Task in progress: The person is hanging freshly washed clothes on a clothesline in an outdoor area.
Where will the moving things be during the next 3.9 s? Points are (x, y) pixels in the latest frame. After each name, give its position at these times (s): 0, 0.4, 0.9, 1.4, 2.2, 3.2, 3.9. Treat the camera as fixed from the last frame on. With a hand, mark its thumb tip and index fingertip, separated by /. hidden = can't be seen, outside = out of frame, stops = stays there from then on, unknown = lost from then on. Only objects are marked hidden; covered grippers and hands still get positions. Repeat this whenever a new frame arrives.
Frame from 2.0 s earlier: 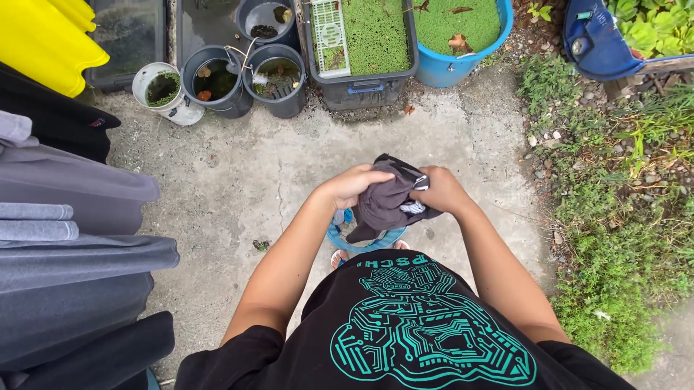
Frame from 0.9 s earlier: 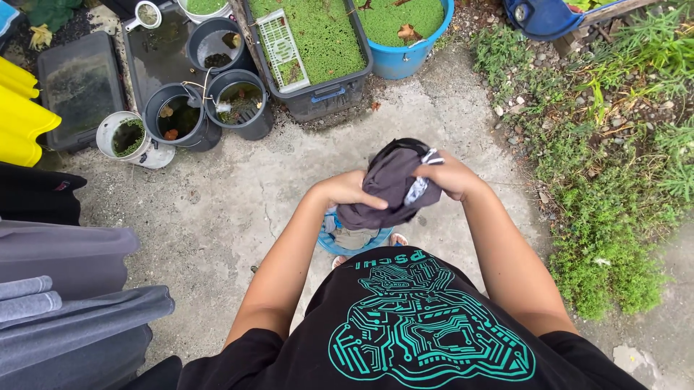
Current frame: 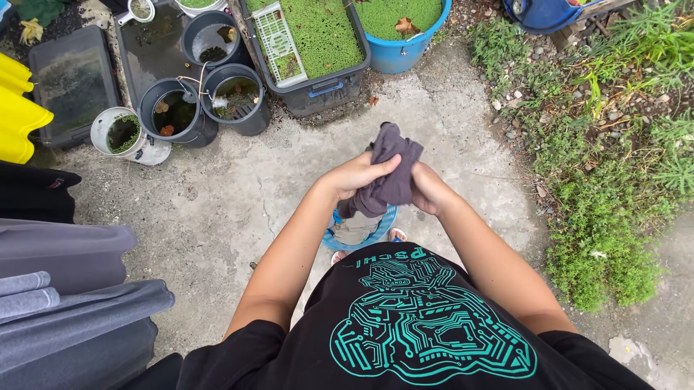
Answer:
gray-purple printed tank top: (388, 173) (387, 180) (399, 153) (365, 107) (409, 119) (355, 170) (396, 35)
left hand: (395, 158)/(403, 161) (381, 156)/(389, 163) (301, 156)/(306, 163) (400, 129)/(398, 106) (327, 140)/(317, 103) (282, 137)/(290, 131) outside
right hand: (405, 156)/(396, 152) (403, 157)/(392, 158) (507, 100)/(499, 104) (373, 157)/(372, 154) (486, 97)/(476, 99) (423, 117)/(415, 111) outside

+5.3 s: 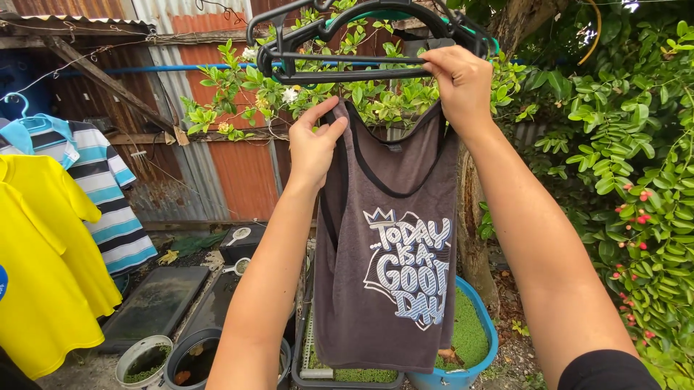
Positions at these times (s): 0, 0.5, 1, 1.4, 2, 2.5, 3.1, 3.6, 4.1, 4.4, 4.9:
gray-purple printed tank top: (388, 244) (394, 253) (337, 315) outside outside hidden hidden hidden hidden hidden hidden
black plastic hanger: (363, 49) (398, 69) (357, 204) (260, 331) hidden hidden hidden hidden hidden hidden hidden
left hand: (344, 122)/(337, 100) (319, 172)/(311, 170) (236, 318)/(269, 286) outside unknown
right hand: (428, 63)/(422, 55) (451, 102)/(450, 95) (406, 226)/(388, 222) (294, 322)/(269, 330) outside unknown

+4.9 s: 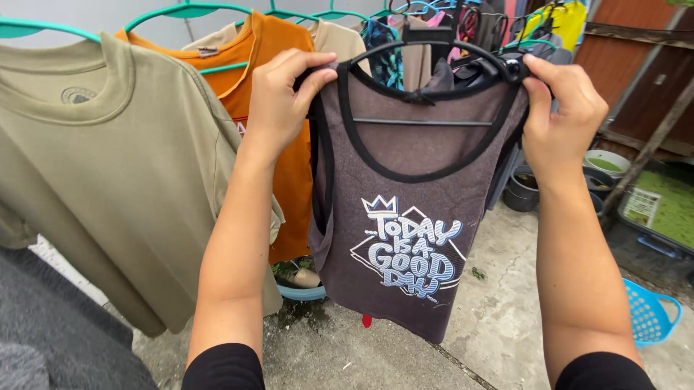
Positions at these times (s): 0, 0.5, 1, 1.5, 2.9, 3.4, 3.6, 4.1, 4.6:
gray-purple printed tank top: (407, 206) (409, 218) (400, 212) (423, 185) hidden hidden hidden hidden hidden
black plastic hanger: (426, 49) (421, 75) (412, 75) (431, 78) hidden hidden hidden hidden hidden
beige garment: (581, 292) (581, 292) (581, 292) (581, 292) (581, 292) (581, 292) (616, 287) (631, 270) outside
left hand: (335, 77)/(331, 58) (334, 104)/(335, 86) (328, 104)/(332, 90) (449, 213)/(455, 204) (616, 327)/(615, 321) (581, 330)/(579, 325) (580, 334)/(577, 328) (595, 328)/(587, 330) (657, 270)/(664, 287)
right hand: (535, 81)/(534, 66) (527, 99)/(532, 91) (512, 90)/(519, 87) (565, 189)/(587, 165) (660, 334)/(657, 329) (581, 334)/(579, 331) (570, 345)/(570, 341) (594, 329)/(601, 322) (689, 319)/(693, 315)

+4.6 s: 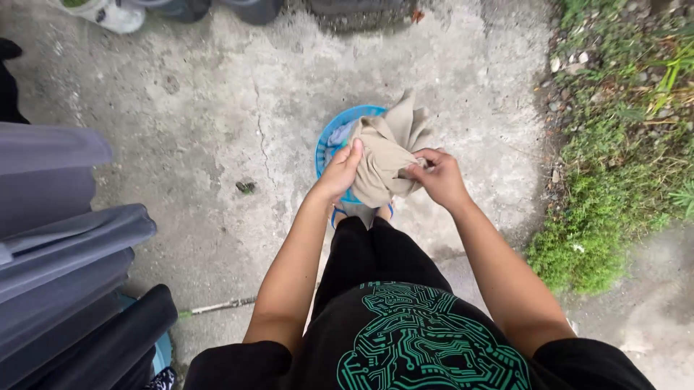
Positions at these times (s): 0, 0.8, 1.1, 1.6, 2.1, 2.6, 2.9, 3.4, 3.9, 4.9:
beige garment: (386, 154) (417, 234) (407, 221) (446, 199) (428, 219) (438, 214) (447, 237) (434, 226) (439, 221) (485, 195)
left hand: (359, 142)/(376, 146) (417, 195)/(427, 156) (381, 129)/(383, 91) (399, 152)/(396, 136) (410, 183)/(403, 176) (393, 190)/(381, 176) (421, 242)/(447, 200) (403, 200)/(435, 176) (432, 181)/(450, 155) (374, 159)/(372, 140)
right hand: (409, 168)/(409, 158) (427, 225)/(444, 159) (441, 242)/(432, 201) (470, 217)/(464, 159) (464, 199)/(468, 157) (467, 200)/(463, 159) (471, 209)/(467, 191) (471, 194)/(459, 176) (473, 160)/(497, 140) (660, 145)/(629, 147)

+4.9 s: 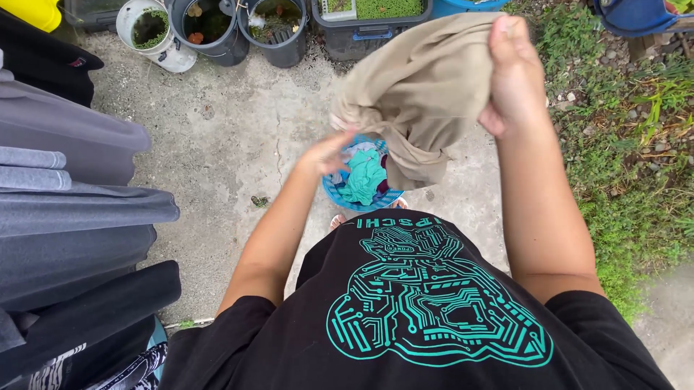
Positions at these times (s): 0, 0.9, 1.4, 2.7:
beige garment: (421, 92) (400, 119) (383, 127) (423, 129)
left hand: (355, 127)/(356, 126) (381, 124)/(409, 100) (423, 106)/(430, 104) (367, 93)/(368, 84)
right hand: (503, 21)/(490, 29) (440, 123)/(434, 112) (417, 132)/(415, 50) (489, 113)/(496, 107)

